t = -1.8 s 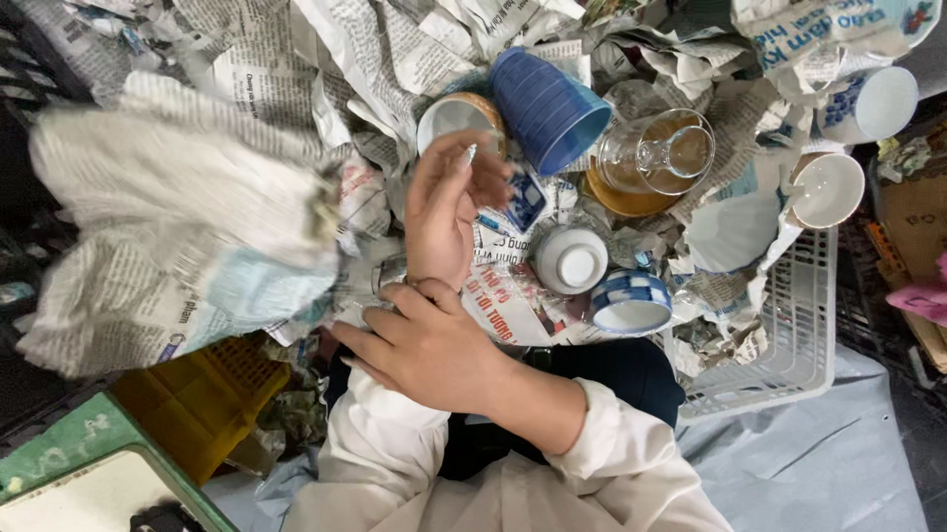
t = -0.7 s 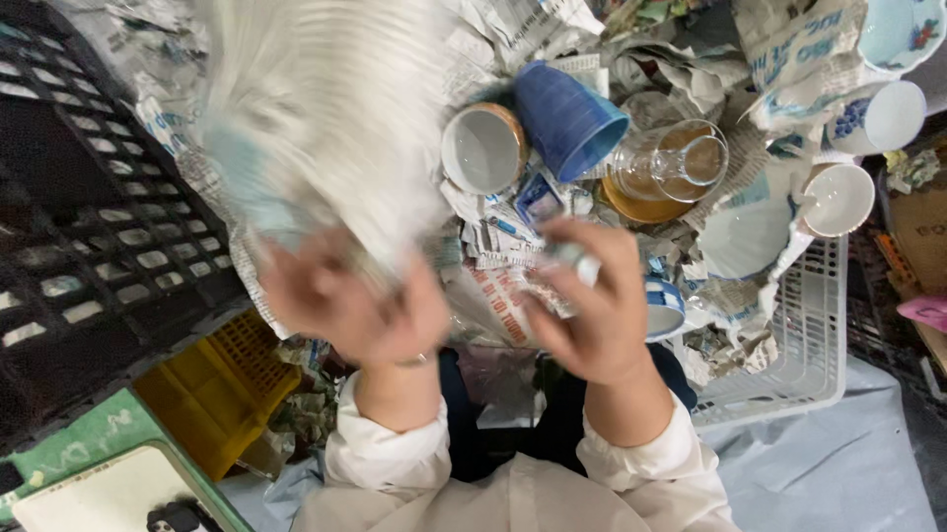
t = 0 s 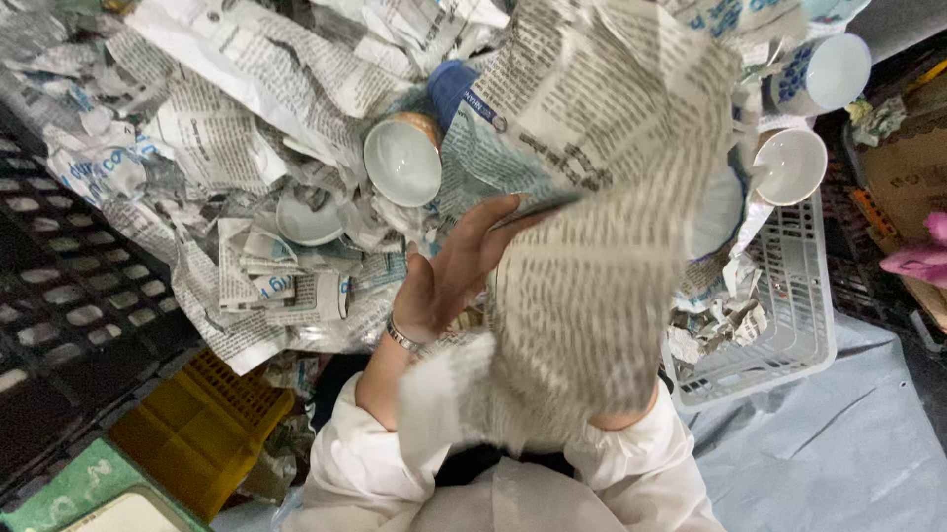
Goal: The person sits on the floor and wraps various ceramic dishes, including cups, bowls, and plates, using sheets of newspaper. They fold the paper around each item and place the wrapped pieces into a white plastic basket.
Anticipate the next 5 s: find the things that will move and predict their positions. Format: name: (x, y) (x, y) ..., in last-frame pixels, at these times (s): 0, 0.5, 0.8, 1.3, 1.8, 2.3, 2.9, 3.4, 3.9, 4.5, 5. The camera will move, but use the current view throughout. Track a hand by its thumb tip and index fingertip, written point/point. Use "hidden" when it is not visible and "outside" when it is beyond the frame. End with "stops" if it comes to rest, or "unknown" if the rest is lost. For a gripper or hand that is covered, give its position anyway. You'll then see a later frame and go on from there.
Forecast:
newspaper sheet with blue headline: (592, 222) (487, 262) (435, 220) (460, 233) (623, 135) (582, 142) (582, 145) (541, 175) (520, 199) (501, 203) (542, 193)
left hand: (411, 257)/(515, 200) (522, 263)/(517, 197) (433, 275)/(435, 207) (449, 248)/(485, 190) (459, 220)/(386, 147) (525, 262)/(478, 165) (500, 233)/(457, 167) (493, 241)/(441, 173) (447, 210)/(402, 148) (420, 195)/(365, 149) (450, 222)/(425, 171)
right hand: (581, 222)/(625, 124) (527, 298)/(550, 176) (529, 251)/(557, 180) (487, 293)/(575, 147) (714, 179)/(706, 115) (600, 181)/(694, 117) (641, 161)/(728, 117) (587, 217)/(650, 112) (616, 182)/(676, 115) (604, 233)/(664, 108) (640, 193)/(702, 105)

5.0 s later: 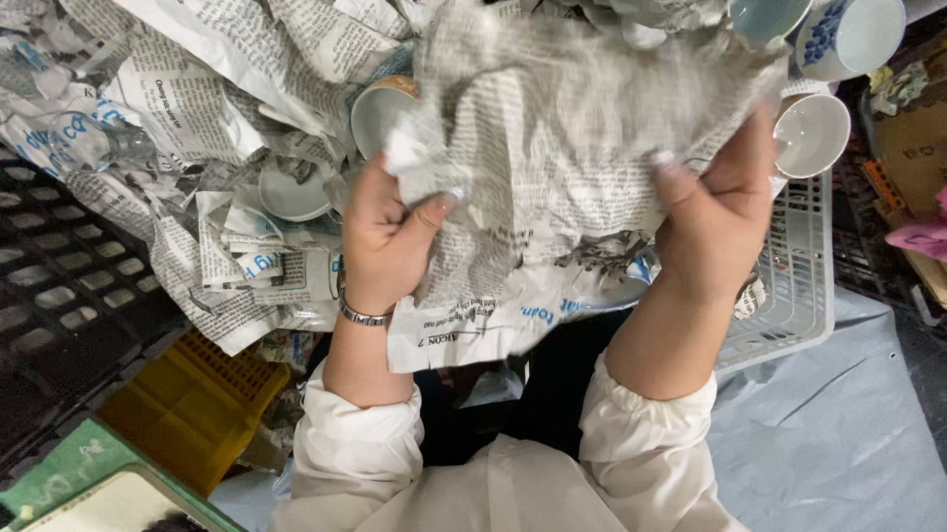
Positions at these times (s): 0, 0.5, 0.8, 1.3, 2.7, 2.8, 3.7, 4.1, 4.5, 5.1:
newspaper sheet with blue headline: (547, 170) (478, 158) (463, 159) (493, 178) (519, 86) (503, 92) (535, 104) (554, 103) (512, 141) (493, 141)
left hand: (447, 200)/(419, 144) (366, 146)/(293, 99) (344, 139)/(280, 93) (360, 140)/(332, 103) (422, 178)/(431, 138) (401, 164)/(408, 132) (432, 159)/(415, 175) (421, 159)/(352, 140) (535, 220)/(554, 194) (445, 197)/(442, 168)
right hand: (656, 174)/(731, 74) (608, 214)/(587, 187) (607, 252)/(573, 203) (627, 322)/(588, 275) (622, 150)/(623, 130) (602, 166)/(606, 137) (658, 146)/(664, 126) (690, 128)/(720, 100) (638, 179)/(693, 132) (653, 244)/(673, 106)

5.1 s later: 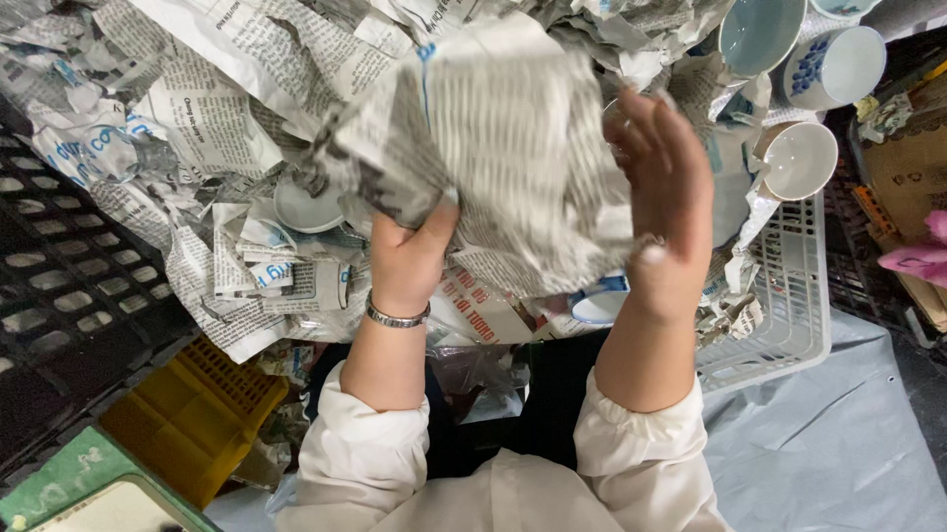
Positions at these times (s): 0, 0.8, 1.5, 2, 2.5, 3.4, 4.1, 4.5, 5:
newspaper sheet with blue headline: (496, 155) (466, 232) (462, 221) (446, 221) (479, 154) (560, 180) (541, 168) (548, 208) (554, 197)
left hand: (450, 208)/(448, 180) (443, 217)/(450, 189) (414, 233)/(432, 213) (406, 236)/(434, 223) (404, 169)/(422, 162) (498, 200)/(468, 138) (478, 209)/(461, 156) (478, 250)/(474, 186) (495, 244)/(498, 213)
right hand: (648, 247)/(664, 121) (558, 191)/(572, 187) (517, 217)/(526, 202) (441, 275)/(439, 180) (525, 249)/(527, 194) (601, 178)/(606, 155) (529, 190)/(584, 102) (578, 254)/(603, 162) (578, 244)/(586, 189)

